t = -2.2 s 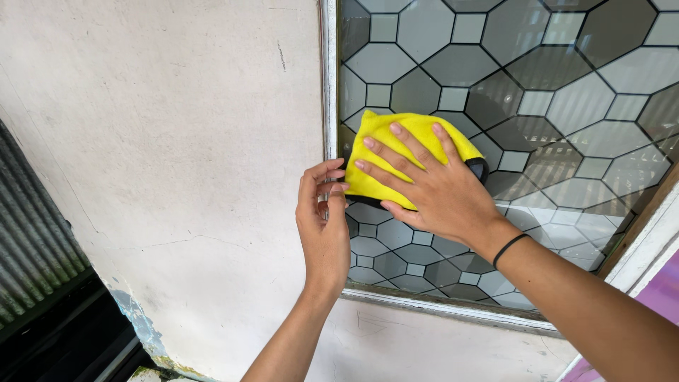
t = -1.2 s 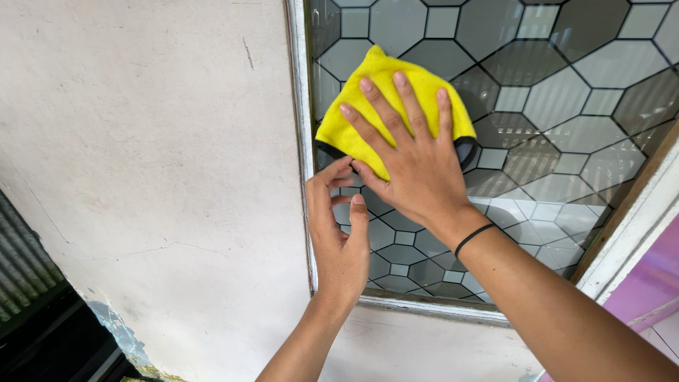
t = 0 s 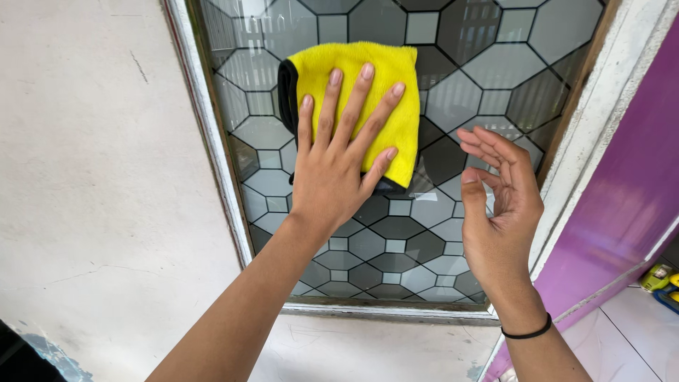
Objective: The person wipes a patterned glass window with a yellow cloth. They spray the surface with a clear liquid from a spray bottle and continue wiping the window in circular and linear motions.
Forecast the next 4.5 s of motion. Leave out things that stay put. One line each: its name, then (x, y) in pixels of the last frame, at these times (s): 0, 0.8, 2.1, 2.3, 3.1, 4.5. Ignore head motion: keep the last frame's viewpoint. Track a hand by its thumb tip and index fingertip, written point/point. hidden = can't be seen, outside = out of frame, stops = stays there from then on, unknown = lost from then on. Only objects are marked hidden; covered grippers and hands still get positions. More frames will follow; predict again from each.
yellow cloth with black trim: (352, 112) (395, 72) (486, 85) (486, 101) (456, 194) (351, 239)
left hand: (396, 149)/(398, 92) (441, 112)/(451, 36) (516, 133)/(550, 62) (524, 144)/(554, 78) (480, 231)/(498, 184) (279, 268)/(276, 234)
right hand: (465, 170)/(477, 131) (519, 197)/(518, 163) (572, 173)/(563, 157) (569, 174)/(559, 161) (499, 202)/(504, 180) (321, 267)/(319, 232)

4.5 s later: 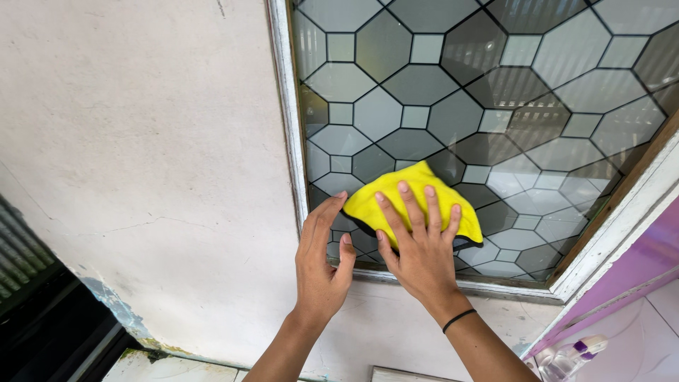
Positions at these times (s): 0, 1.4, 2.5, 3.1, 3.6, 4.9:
yellow cloth with black trim: (414, 208) (380, 159) (436, 131) (430, 219) (474, 136) (449, 176)
left hand: (344, 234)/(344, 198) (307, 229)/(303, 195) (337, 233)/(335, 200) (345, 237)/(344, 203) (357, 246)/(358, 210) (468, 210)/(493, 169)
right hand: (378, 236)/(380, 198) (344, 203)/(327, 162) (389, 179)/(379, 130) (400, 251)/(378, 218) (418, 179)/(421, 123) (498, 241)/(519, 201)

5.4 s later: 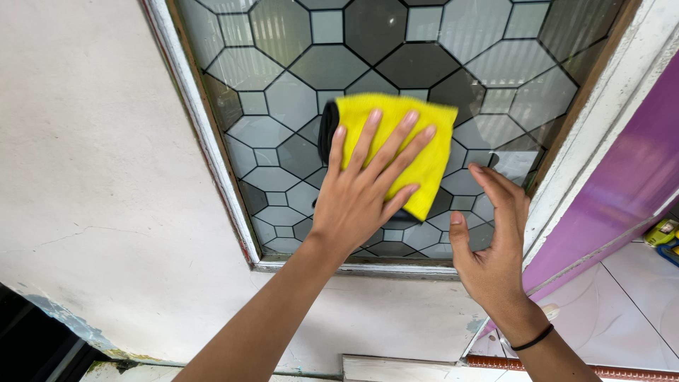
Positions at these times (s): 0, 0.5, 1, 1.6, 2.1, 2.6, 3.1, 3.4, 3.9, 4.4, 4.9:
yellow cloth with black trim: (387, 155) (471, 110) (455, 199) (476, 143) (459, 182) (403, 199) (361, 200) (377, 194) (426, 185) (458, 177) (465, 187)
left hand: (416, 188)/(428, 136) (498, 152)/(534, 92) (465, 230)/(500, 194) (512, 195)/(534, 122) (479, 233)/(505, 173) (426, 240)/(443, 188) (393, 242)/(398, 192) (411, 238)/(417, 184) (451, 230)/(469, 174) (474, 234)/(500, 163) (402, 235)/(406, 189)
right hand: (454, 212)/(472, 171) (510, 217)/(534, 178) (527, 223)/(552, 183) (529, 236)/(552, 194) (505, 222)/(527, 184) (485, 220)/(502, 184) (498, 224)/(514, 187) (507, 227)/(523, 189) (503, 233)/(519, 195) (465, 228)/(479, 191) (418, 229)/(425, 182)

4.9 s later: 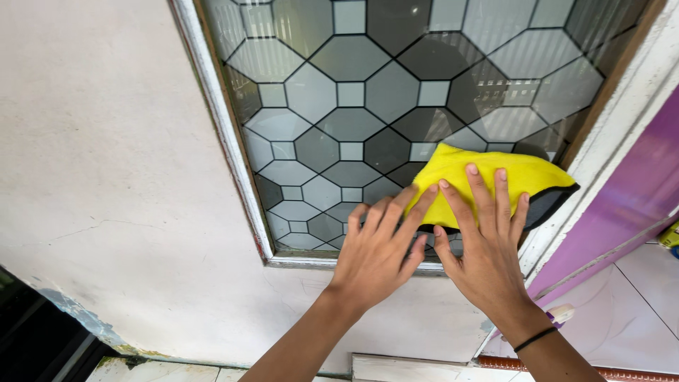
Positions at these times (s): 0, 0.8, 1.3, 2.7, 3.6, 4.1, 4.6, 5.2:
yellow cloth with black trim: (488, 191) (388, 190) (397, 197) (414, 198) (327, 62) (330, 151) (333, 189) (327, 72)
left hand: (422, 241)/(428, 192) (288, 229)/(290, 200) (299, 237)/(305, 205) (286, 231)/(290, 203) (249, 224)/(254, 200) (252, 228)/(255, 203) (253, 231)/(255, 205) (262, 197)/(266, 169)
right hand: (436, 234)/(445, 186) (338, 228)/(334, 190) (351, 238)/(343, 200) (366, 237)/(361, 199) (266, 129)/(248, 64) (279, 197)/(268, 150) (302, 230)/(279, 193) (269, 144)/(246, 78)

